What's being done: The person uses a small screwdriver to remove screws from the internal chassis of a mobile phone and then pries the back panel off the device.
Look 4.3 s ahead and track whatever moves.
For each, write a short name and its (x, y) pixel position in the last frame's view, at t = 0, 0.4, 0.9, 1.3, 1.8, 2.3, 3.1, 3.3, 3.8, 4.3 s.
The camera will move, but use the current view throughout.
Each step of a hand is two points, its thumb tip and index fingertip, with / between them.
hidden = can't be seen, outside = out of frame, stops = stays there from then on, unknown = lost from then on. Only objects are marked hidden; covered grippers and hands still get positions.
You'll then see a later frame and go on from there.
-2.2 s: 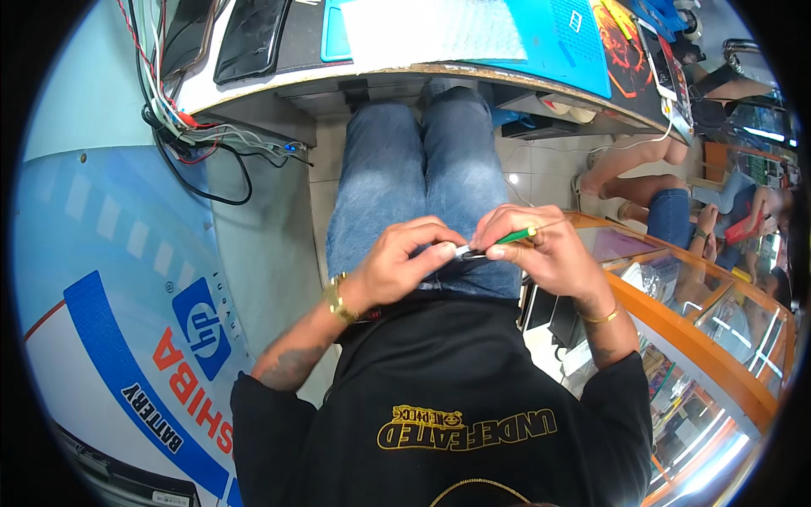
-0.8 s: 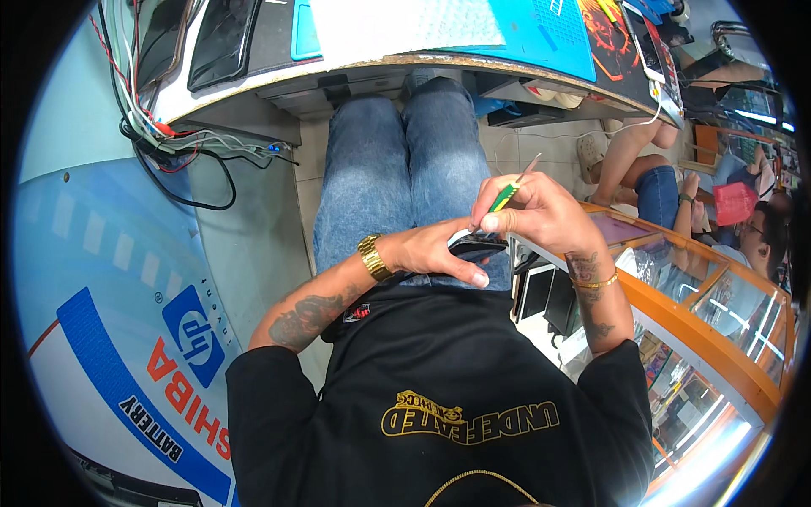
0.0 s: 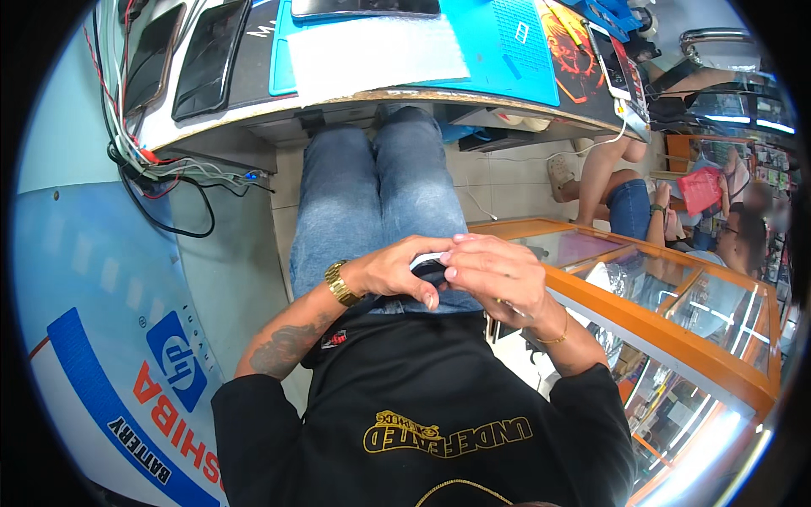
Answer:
black smartphone with white frame: (428, 271) (430, 274) (448, 274) (447, 276) (436, 266) (445, 266) (430, 266) stops
green-handled pry tool: (499, 299) (496, 280) (493, 233) (479, 222) (496, 239) (515, 259) (518, 264) (503, 289) (496, 292) (514, 254)
left hand: (439, 313)/(467, 265) (448, 311)/(460, 277) (452, 323)/(473, 273) (455, 319)/(475, 271) (450, 305)/(470, 267) (452, 309)/(473, 271) (461, 299)/(468, 274) (466, 305)/(473, 273) stops
right hand: (459, 284)/(454, 274) (454, 280)/(453, 268) (465, 255)/(466, 255) (459, 249)/(456, 250) (467, 250)/(460, 246) (480, 262)/(473, 251) (474, 264)/(470, 250) (460, 270)/(469, 256) (463, 275)/(467, 257) (477, 259)/(474, 248)

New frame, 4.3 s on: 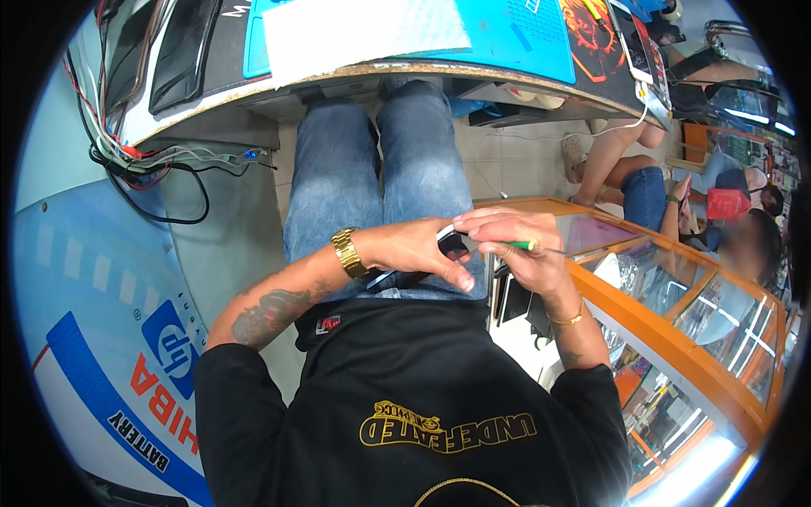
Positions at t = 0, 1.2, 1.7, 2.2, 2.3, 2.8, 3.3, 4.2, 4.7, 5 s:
black smartphone with white frame: (424, 256) (395, 266) (388, 271) (385, 273) (387, 272) (374, 224) (294, 255) (403, 244) (416, 251) (410, 241)
green-handled pry tool: (517, 245) (499, 251) (485, 254) (462, 280) (463, 281) (553, 254) (410, 255) (469, 230) (485, 230) (459, 242)
left hand: (466, 293)/(463, 262) (442, 299)/(424, 286) (449, 293)/(423, 288) (459, 293)/(431, 283) (460, 291)/(436, 281) (392, 219)/(415, 197) (168, 303)/(231, 191) (369, 248)/(384, 234) (365, 287)/(365, 222) (409, 312)/(385, 184)
right hand: (476, 248)/(474, 236) (467, 251)/(464, 246) (457, 253)/(452, 243) (454, 271)/(445, 252) (453, 267)/(446, 250) (516, 248)/(508, 239) (396, 258)/(368, 257) (452, 239)/(443, 224) (467, 230)/(460, 223) (451, 235)/(445, 230)

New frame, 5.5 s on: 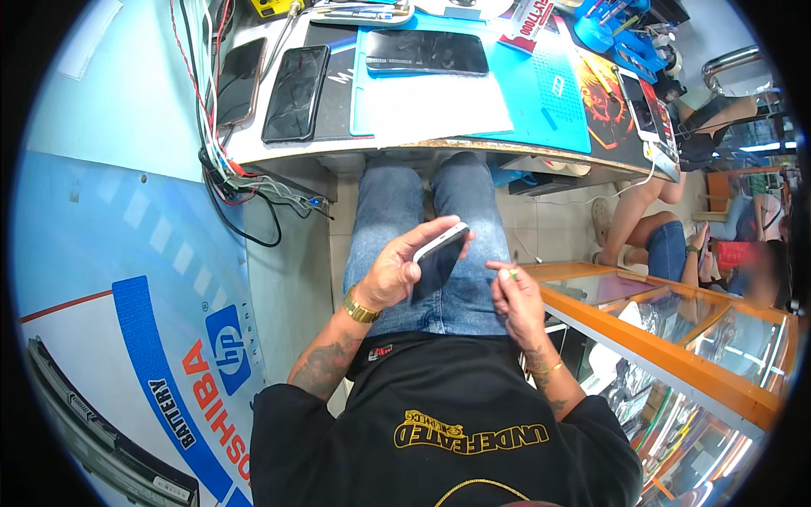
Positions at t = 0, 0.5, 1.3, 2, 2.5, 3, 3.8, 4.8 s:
black smartphone with white frame: (437, 260) (443, 280) (427, 291) (426, 291) (431, 303) (439, 304) (443, 293) (434, 304)
green-handled pry tool: (512, 274) (515, 261) (493, 296) (499, 311) (486, 300) (477, 268) (474, 266) (483, 305)
left hand: (418, 279)/(452, 213) (422, 258)/(455, 247) (405, 292)/(431, 265) (409, 295)/(436, 267) (421, 302)/(446, 277) (424, 305)/(450, 288) (420, 294)/(437, 282) (422, 293)/(427, 282)
right hand: (501, 270)/(485, 264) (514, 273)/(487, 252) (459, 302)/(456, 283) (465, 308)/(453, 290) (458, 306)/(456, 293) (459, 282)/(464, 281) (456, 279)/(458, 275) (456, 312)/(447, 297)

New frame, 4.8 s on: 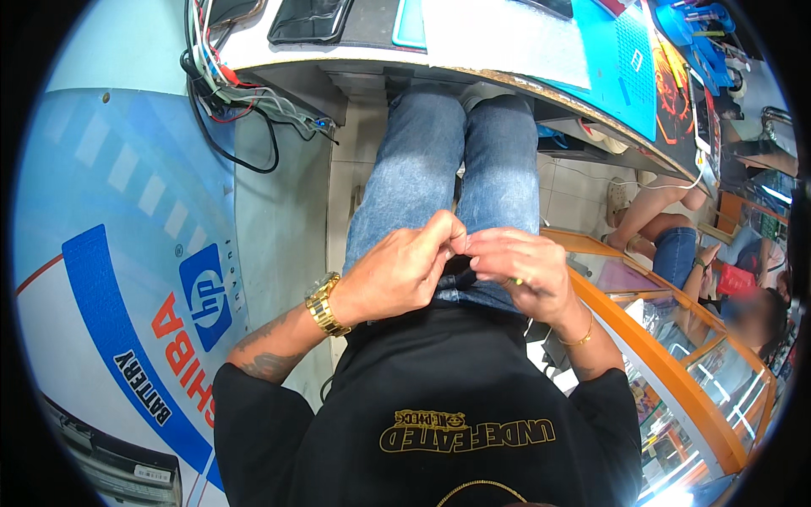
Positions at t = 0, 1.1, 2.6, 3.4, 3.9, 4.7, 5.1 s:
black smartphone with white frame: (456, 267) (478, 260) (484, 259) (455, 269) (456, 270) (449, 261) (449, 262)
green-handled pry tool: (514, 280) (545, 270) (556, 254) (532, 245) (525, 226) (549, 241) (538, 229)
left hand: (443, 251)/(453, 241) (499, 295)/(523, 248) (508, 298)/(530, 256) (478, 298)/(494, 257) (484, 300)/(499, 262) (487, 287)/(499, 265) (488, 288)/(501, 266)
right hand: (480, 281)/(475, 264) (509, 266)/(509, 252) (523, 261)/(524, 247) (511, 248)/(505, 245) (509, 238)/(501, 241) (534, 237)/(527, 232) (516, 233)/(511, 232)

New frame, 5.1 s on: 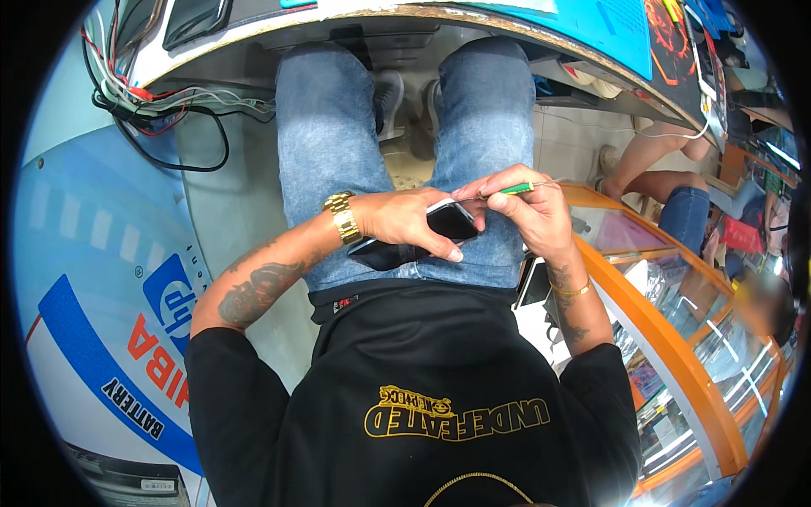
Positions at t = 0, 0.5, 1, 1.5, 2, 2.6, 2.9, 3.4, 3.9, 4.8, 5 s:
green-handled pry tool: (513, 190) (511, 212) (516, 223) (504, 257) (502, 256) (506, 231) (503, 213) (559, 214) (518, 225) (500, 229) (499, 247)
left hand: (461, 262)/(477, 234) (458, 273)/(475, 239) (453, 267)/(456, 250) (452, 267)/(459, 245) (451, 266)/(454, 247) (453, 269)/(453, 247) (452, 281)/(471, 247) (459, 291)/(484, 235) (462, 294)/(466, 249) (441, 278)/(481, 246) (446, 269)/(476, 239)
right hand: (487, 198)/(481, 197) (483, 214)/(476, 207) (481, 224)/(479, 218) (468, 235)/(467, 220) (469, 236)/(464, 219) (469, 224)/(467, 215) (474, 220)/(466, 212) (524, 229)/(518, 223) (487, 237)/(485, 227) (478, 246)/(480, 238) (469, 259)/(473, 246)

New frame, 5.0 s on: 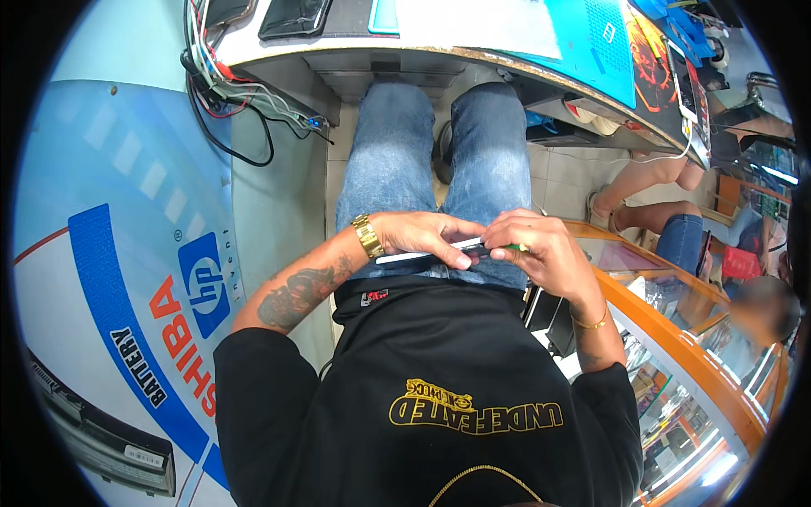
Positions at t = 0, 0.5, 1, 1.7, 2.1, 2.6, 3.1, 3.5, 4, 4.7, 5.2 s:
black smartphone with white frame: (433, 255) (438, 247) (432, 250) (430, 249) (432, 252) (429, 252) (430, 260) (431, 245) (440, 192) (436, 212) (433, 209)
green-handled pry tool: (516, 247) (515, 244) (506, 266) (514, 268) (510, 263) (481, 290) (487, 242) (501, 242) (467, 233) (469, 238) (500, 225)
left hand: (468, 270)/(492, 251) (421, 283)/(437, 239) (425, 268)/(431, 243) (422, 270)/(433, 245) (421, 267)/(431, 243) (423, 267)/(432, 239) (425, 280)/(437, 251) (404, 241)/(420, 218) (438, 236)/(430, 158) (446, 250)/(418, 180) (425, 256)/(424, 180)
right hand: (490, 256)/(493, 246) (496, 248)/(498, 237) (481, 264)/(481, 254) (486, 262)/(485, 257) (480, 265)/(479, 255) (462, 275)/(457, 256) (465, 251)/(463, 253) (508, 225)/(469, 236) (445, 253)/(441, 206) (442, 261)/(440, 210) (472, 230)/(469, 201)

